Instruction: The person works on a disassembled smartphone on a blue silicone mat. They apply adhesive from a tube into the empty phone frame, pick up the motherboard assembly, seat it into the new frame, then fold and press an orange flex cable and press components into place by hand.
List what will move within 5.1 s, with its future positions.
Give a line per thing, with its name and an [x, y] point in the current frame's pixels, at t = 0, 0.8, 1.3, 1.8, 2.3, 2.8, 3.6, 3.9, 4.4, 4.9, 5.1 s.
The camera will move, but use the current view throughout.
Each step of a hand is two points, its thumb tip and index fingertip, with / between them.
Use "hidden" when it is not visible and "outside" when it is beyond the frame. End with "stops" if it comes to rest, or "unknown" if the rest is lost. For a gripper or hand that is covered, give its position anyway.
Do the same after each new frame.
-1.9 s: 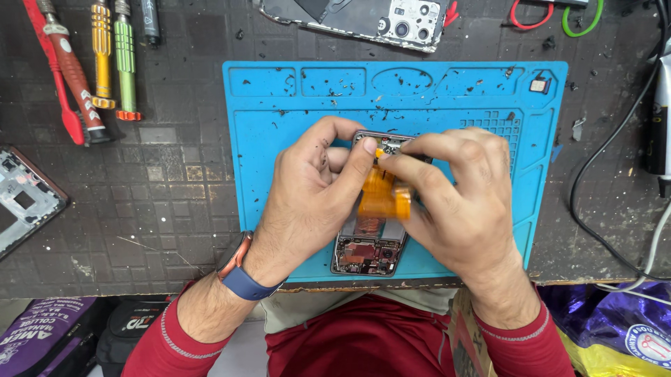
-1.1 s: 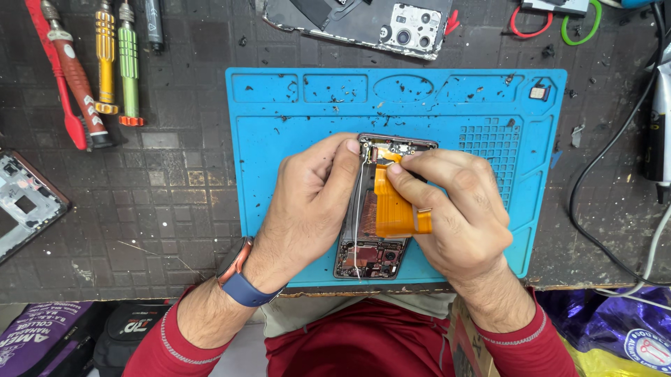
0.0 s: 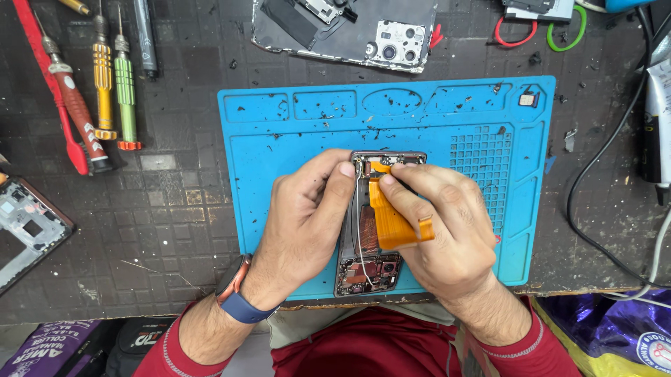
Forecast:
left hand: [350, 167]/[366, 168] [352, 177]/[370, 172] [366, 185]/[371, 185] [364, 183]/[365, 188] [361, 180]/[369, 182] [366, 181]/[370, 182] [373, 187]/[379, 177] [373, 186]/[380, 176] [372, 184]/[381, 171] [372, 182]/[384, 163] [372, 183]/[382, 154]
right hand: [390, 203]/[387, 178] [390, 213]/[394, 188] [385, 212]/[388, 185] [382, 212]/[382, 190] [382, 223]/[386, 197] [412, 187]/[424, 154] [406, 188]/[410, 161] [410, 191]/[419, 157] [413, 216]/[410, 193] [408, 200]/[408, 181] [428, 199]/[413, 179]

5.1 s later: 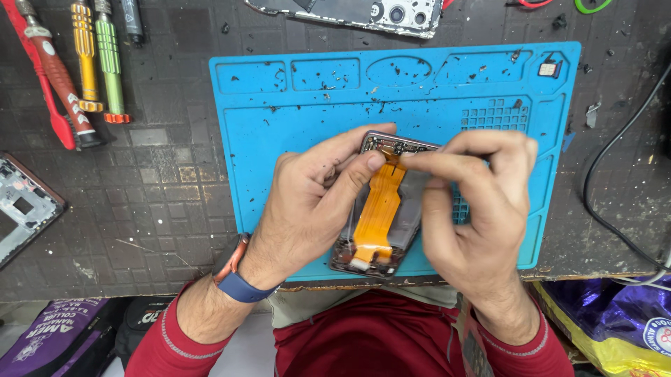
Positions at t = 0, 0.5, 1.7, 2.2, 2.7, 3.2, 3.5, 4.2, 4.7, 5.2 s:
open smartphone frame with circuit boards and orange flex cable: [383, 204] [380, 195] [380, 186] stops
left hand: [375, 160]/[386, 129] [438, 158]/[431, 143] [412, 196]/[415, 169] [419, 190]/[417, 154] [420, 189]/[415, 157] [415, 191]/[414, 154] [407, 196]/[414, 161] [404, 201]/[412, 170] [405, 200]/[412, 170] [405, 197]/[405, 164]
right hand: [434, 177]/[419, 155] [449, 191]/[465, 156] [452, 193]/[453, 174] [449, 205]/[438, 176] [458, 207]/[439, 176] [466, 218]/[440, 177] [466, 208]/[454, 172] [464, 211]/[446, 160] [466, 210]/[446, 156] [469, 217]/[446, 163]

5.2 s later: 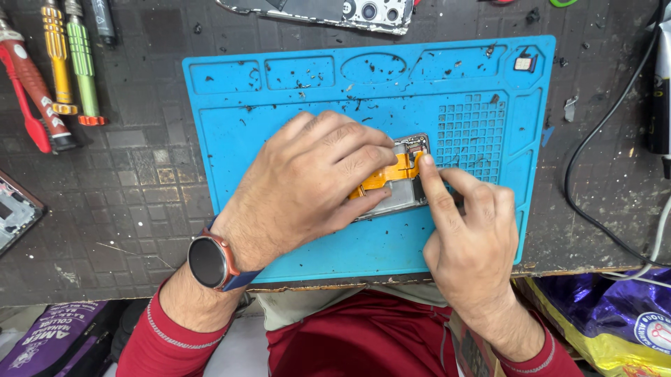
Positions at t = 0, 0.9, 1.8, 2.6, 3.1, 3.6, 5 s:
open smartphone frame with circuit boards and orange flex cable: [362, 185] [363, 185] [352, 177] [338, 194] [340, 198] [353, 180] [398, 200]
left hand: [385, 195]/[383, 161] [379, 220]/[398, 135] [371, 212]/[394, 107] [377, 215]/[396, 199] [379, 217]/[401, 213] [384, 207]/[406, 185] [388, 163]/[391, 136]
right hand: [453, 214]/[427, 160] [456, 194]/[428, 150] [432, 153]/[423, 132] [444, 173]/[451, 168] [442, 184]/[452, 182] [464, 239]/[451, 168] [415, 152]/[429, 152]

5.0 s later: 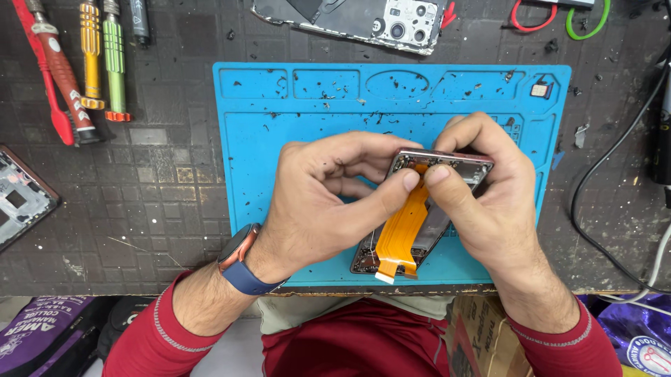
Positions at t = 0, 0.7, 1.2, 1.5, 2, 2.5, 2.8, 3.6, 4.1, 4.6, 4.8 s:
open smartphone frame with circuit boards and orange flex cable: [412, 214] [411, 216] [407, 215] [407, 214] [408, 211] [410, 218] [409, 216] [404, 208] [398, 212] stops
left hand: [406, 178]/[409, 152] [407, 172]/[407, 160] [404, 165]/[401, 156] [400, 161]/[400, 150] [395, 161]/[399, 152] [408, 173]/[406, 161] [409, 167]/[403, 157] [395, 149]/[399, 137] [386, 151]/[396, 137] stops
right hand: [431, 169]/[443, 169] [425, 174]/[433, 173] [424, 173]/[426, 171] [425, 183]/[429, 165] [421, 174]/[429, 160] [424, 176]/[433, 177] [421, 171]/[427, 175] [419, 169]/[412, 150] [421, 169]/[404, 148] [426, 172]/[407, 149] [429, 169]/[409, 149]

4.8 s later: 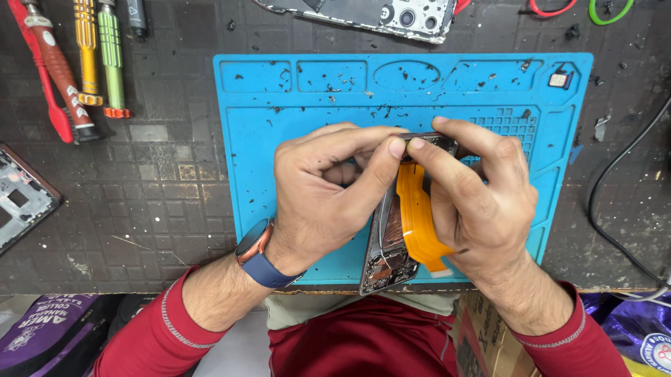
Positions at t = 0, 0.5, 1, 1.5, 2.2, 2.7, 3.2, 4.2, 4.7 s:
open smartphone frame with circuit boards and orange flex cable: [405, 209] [404, 208] [399, 212] [403, 208] [402, 211] [399, 208] [398, 209] [383, 208] [360, 266]
left hand: [394, 147]/[403, 130] [394, 147]/[401, 130] [393, 145]/[401, 132] [397, 146]/[404, 132] [396, 151]/[405, 134] [393, 150]/[402, 135] [394, 149]/[402, 134] [403, 168]/[415, 116] [394, 223]/[407, 170]
right hand: [439, 164]/[419, 143] [441, 165]/[417, 142] [450, 168]/[416, 147] [461, 159]/[420, 145] [446, 166]/[421, 150] [465, 163]/[432, 161] [459, 163]/[413, 153] [466, 178]/[440, 142] [443, 221]/[429, 208]

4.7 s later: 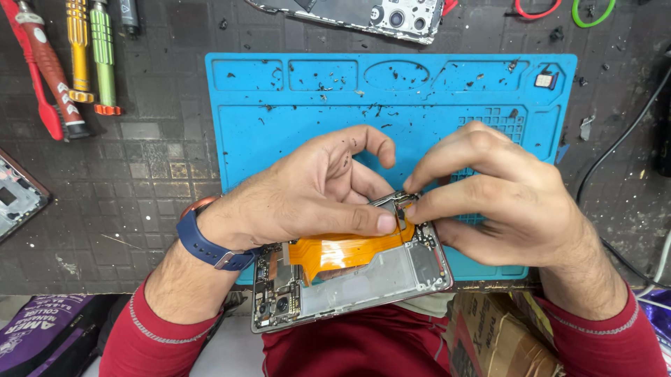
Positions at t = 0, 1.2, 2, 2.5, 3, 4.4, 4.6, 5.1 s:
open smartphone frame with circuit boards and orange flex cable: [351, 264] [349, 270] [351, 269] [349, 271] [349, 272] [381, 189] [379, 191] [374, 202]
left hand: [385, 221]/[398, 169] [389, 228]/[393, 181] [402, 222]/[387, 189] [402, 224]/[389, 191] [404, 228]/[387, 193] [391, 141]/[406, 119] [387, 139]/[409, 138] [403, 165]/[397, 176]
right hand: [433, 219]/[418, 206] [427, 230]/[420, 196] [432, 232]/[432, 199] [434, 237]/[432, 210] [435, 239]/[434, 217] [451, 162]/[456, 121] [446, 161]/[445, 123] [432, 172]/[429, 135]

